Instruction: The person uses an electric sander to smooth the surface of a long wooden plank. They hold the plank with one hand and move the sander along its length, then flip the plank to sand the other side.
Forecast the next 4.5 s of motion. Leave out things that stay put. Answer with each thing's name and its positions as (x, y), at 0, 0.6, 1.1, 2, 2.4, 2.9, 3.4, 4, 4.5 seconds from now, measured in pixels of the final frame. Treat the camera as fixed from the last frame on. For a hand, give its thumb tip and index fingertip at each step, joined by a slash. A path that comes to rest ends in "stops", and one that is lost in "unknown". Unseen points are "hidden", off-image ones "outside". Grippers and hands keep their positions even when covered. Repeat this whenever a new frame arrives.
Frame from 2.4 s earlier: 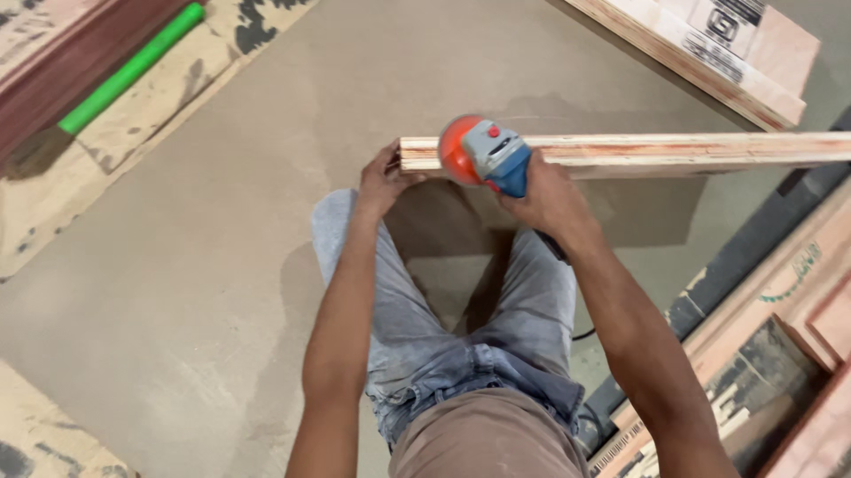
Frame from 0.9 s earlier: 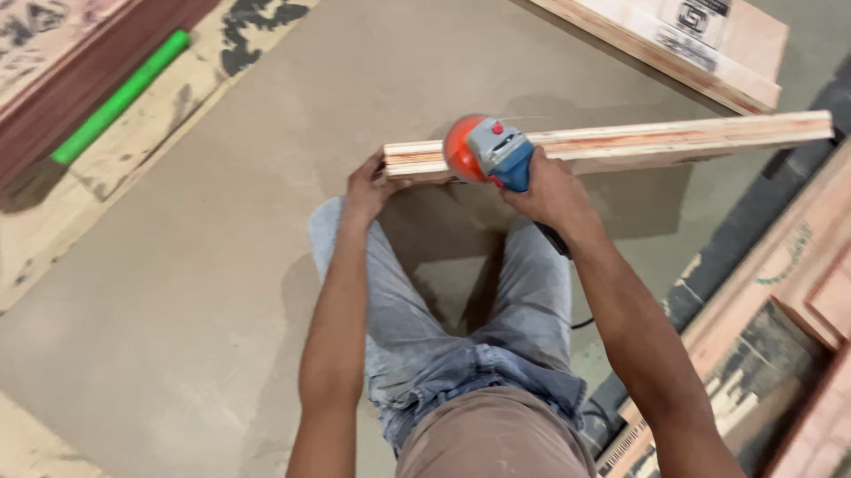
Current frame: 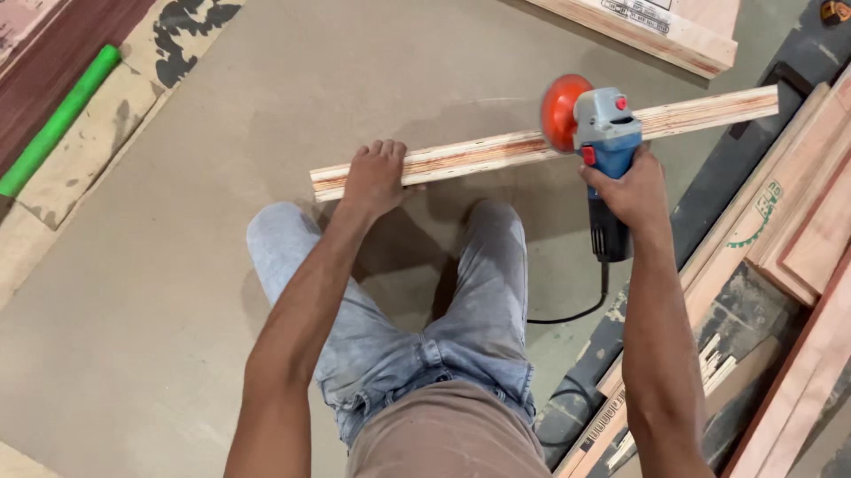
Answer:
blue and grey electric sander with orange disc: (605, 146) (497, 172) (442, 171) (578, 168) (473, 182) (627, 165) (587, 178) (532, 184) (726, 186)
long plywood plank with black print: (543, 149) (497, 160) (489, 163) (488, 163) (489, 165) (482, 163) (423, 176) (412, 179) (414, 181)
left hand: (421, 189)/(398, 153) (362, 200)/(335, 164) (360, 201)/(332, 169) (363, 203)/(339, 166) (393, 197)/(370, 162) (392, 197)/(365, 163) (335, 201)/(309, 164) (391, 203)/(372, 167) (393, 200)/(370, 163)
right hand: (584, 173)/(617, 148) (496, 205)/(517, 173) (443, 204)/(472, 174) (563, 199)/(594, 165) (481, 215)/(503, 184) (614, 197)/(653, 167) (573, 210)/(601, 180) (529, 220)/(554, 191) (696, 207)/(730, 200)

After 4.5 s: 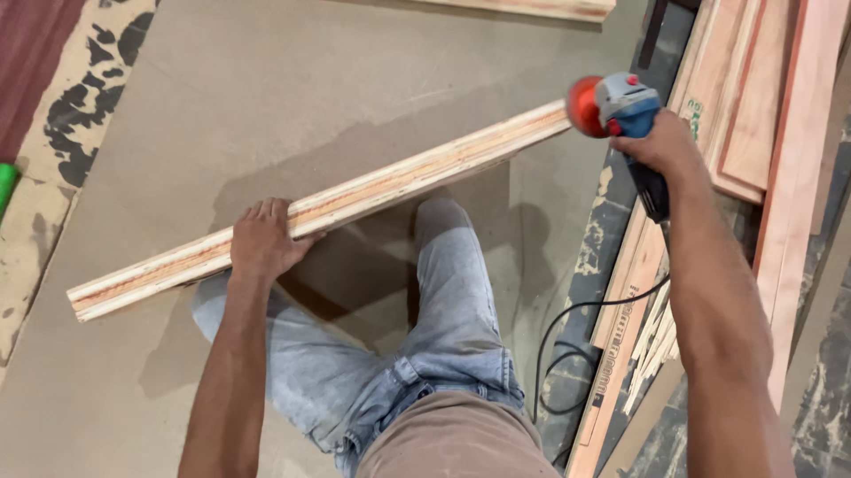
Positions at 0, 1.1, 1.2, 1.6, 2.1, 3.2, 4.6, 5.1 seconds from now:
blue and grey electric sander with orange disc: (633, 117) (603, 222) (571, 230) (421, 276) (336, 318) (269, 360) (450, 237) (413, 261)
long plywood plank with black print: (343, 204) (396, 192) (390, 202) (348, 261) stops
left hand: (323, 232)/(288, 204) (396, 249)/(392, 213) (394, 254)/(389, 222) (310, 352)/(271, 342) (264, 407)/(226, 413) (255, 418)/(215, 422) (313, 314)/(296, 302) (307, 319)/(294, 306)
right hand: (613, 146)/(642, 129) (587, 227)/(594, 217) (557, 239)/(564, 223) (425, 302)/(435, 266) (353, 344)/(356, 306) (292, 382)/(287, 344) (450, 265)/(462, 227) (422, 285)/(432, 256)

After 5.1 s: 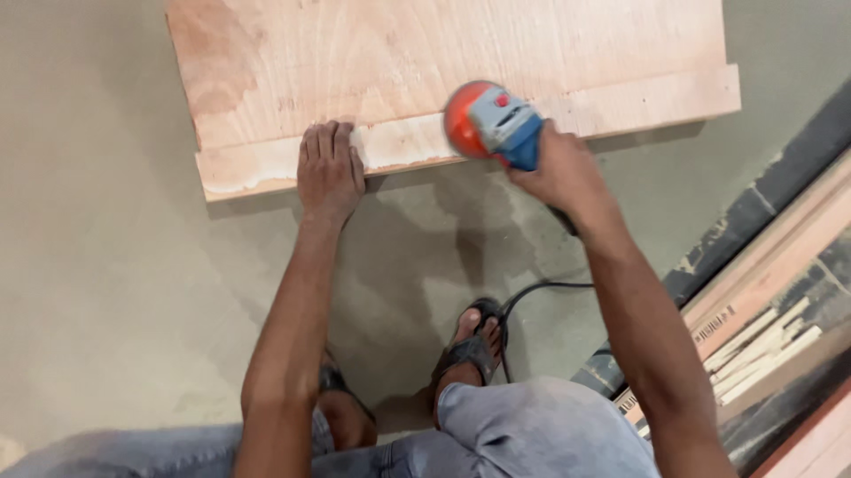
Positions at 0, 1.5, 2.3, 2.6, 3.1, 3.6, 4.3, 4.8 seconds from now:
blue and grey electric sander with orange disc: (515, 135) (521, 139) (725, 129) (762, 133) (723, 149) (714, 135) (640, 119) (698, 133)
left hand: (354, 150)/(346, 124) (406, 163)/(395, 129) (537, 166)/(548, 130) (508, 156)/(521, 125) (496, 155)/(505, 124) (490, 157)/(503, 127) (494, 158)/(500, 129) (487, 158)/(487, 122)
right hand: (511, 170)/(541, 139) (499, 180)/(526, 156) (649, 171)/(686, 153) (689, 167)/(726, 156) (647, 183)/(678, 171) (647, 189)/(678, 165) (582, 176)/(614, 153) (654, 175)/(684, 155)

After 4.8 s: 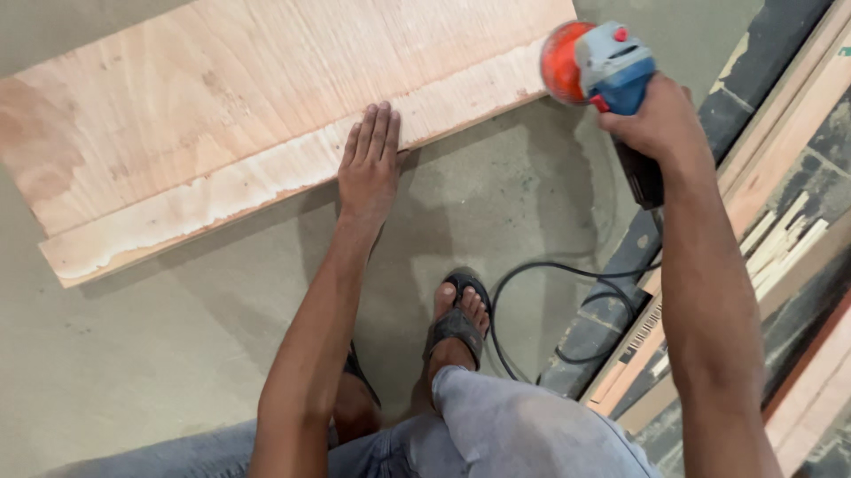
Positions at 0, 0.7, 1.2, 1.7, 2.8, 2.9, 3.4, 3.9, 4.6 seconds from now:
blue and grey electric sander with orange disc: (618, 82) (660, 109) (660, 109) (660, 109) (677, 114) (692, 82) (191, 142) (155, 162) (68, 213)
long plywood plank with black print: (293, 106) (296, 93) (355, 150) (302, 73) (341, 124) stops
left hand: (405, 150)/(389, 110) (393, 165)/(344, 116) (414, 135)/(342, 143) outside unknown
right hand: (602, 120)/(632, 86) (572, 133)/(661, 88) (491, 141)/(499, 61) (440, 19)/outside (639, 137)/(683, 126) (651, 112)/(685, 88) (237, 122)/(247, 108) (207, 169)/(220, 133) (163, 212)/(165, 163)

